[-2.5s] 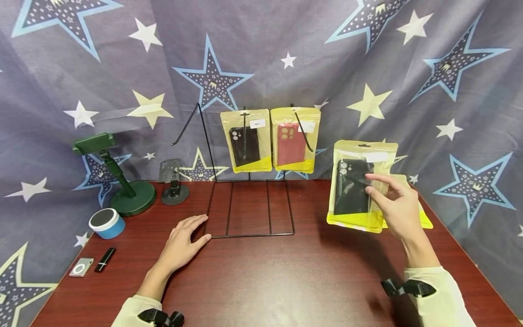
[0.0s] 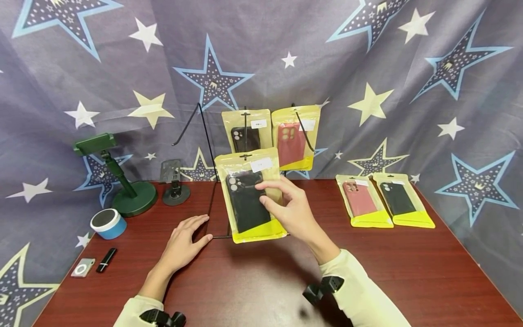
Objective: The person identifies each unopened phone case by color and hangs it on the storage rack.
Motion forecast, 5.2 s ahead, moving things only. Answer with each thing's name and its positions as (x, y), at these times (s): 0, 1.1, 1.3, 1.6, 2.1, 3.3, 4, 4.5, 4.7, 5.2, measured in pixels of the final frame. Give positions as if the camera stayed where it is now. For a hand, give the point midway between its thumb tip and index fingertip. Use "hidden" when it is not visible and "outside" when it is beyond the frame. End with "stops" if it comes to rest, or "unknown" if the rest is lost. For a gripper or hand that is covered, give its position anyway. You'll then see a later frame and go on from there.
black phone case in yellow pouch: (253, 196) (251, 166) (250, 160) (250, 153) (249, 148) stops
right hand: (254, 193) (250, 160) (250, 155) (250, 150) (251, 148) (323, 180) (366, 188) (368, 188) (366, 190) (357, 194)

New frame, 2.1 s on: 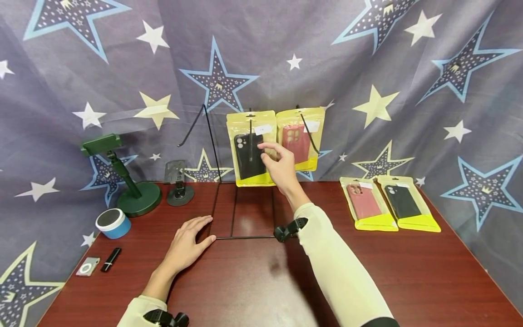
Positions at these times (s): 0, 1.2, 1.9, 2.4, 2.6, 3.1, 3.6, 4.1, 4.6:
right hand: (255, 150) (327, 182) (371, 191) (373, 190) (371, 192) (361, 196) (357, 198) stops

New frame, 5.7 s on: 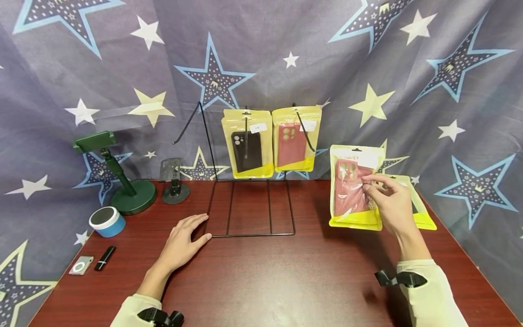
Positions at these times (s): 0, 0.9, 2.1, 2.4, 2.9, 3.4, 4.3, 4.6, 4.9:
red phone case in yellow pouch: (356, 187) (337, 192) (311, 180) (308, 172) (303, 161) (301, 154) (298, 147) stops
right hand: (356, 181) (341, 192) (313, 177) (309, 169) (304, 158) (300, 150) (302, 152) (312, 160) (331, 168)

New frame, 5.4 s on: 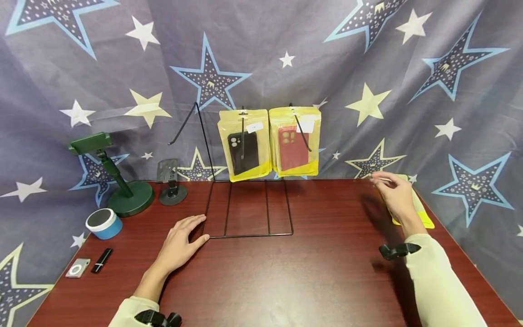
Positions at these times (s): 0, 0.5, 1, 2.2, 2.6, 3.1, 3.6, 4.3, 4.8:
black phone case in yellow pouch: (408, 201) (408, 201) (408, 201) (396, 200) (393, 198) (389, 185) (380, 176) (370, 174) (314, 193)
right hand: (366, 177) (391, 187) (402, 192) (394, 196) (393, 193) (388, 183) (379, 175) (373, 179) (323, 199)

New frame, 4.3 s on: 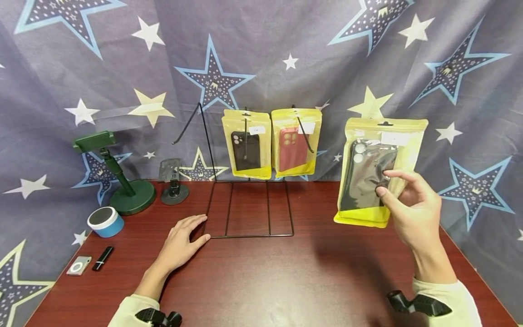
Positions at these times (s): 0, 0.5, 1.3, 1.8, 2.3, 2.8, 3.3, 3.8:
black phone case in yellow pouch: (377, 173) (324, 189) (266, 197) (250, 200) (249, 196) (249, 180) (249, 165) (250, 158)
right hand: (374, 181) (325, 200) (268, 206) (254, 206) (252, 202) (250, 185) (250, 169) (251, 163)

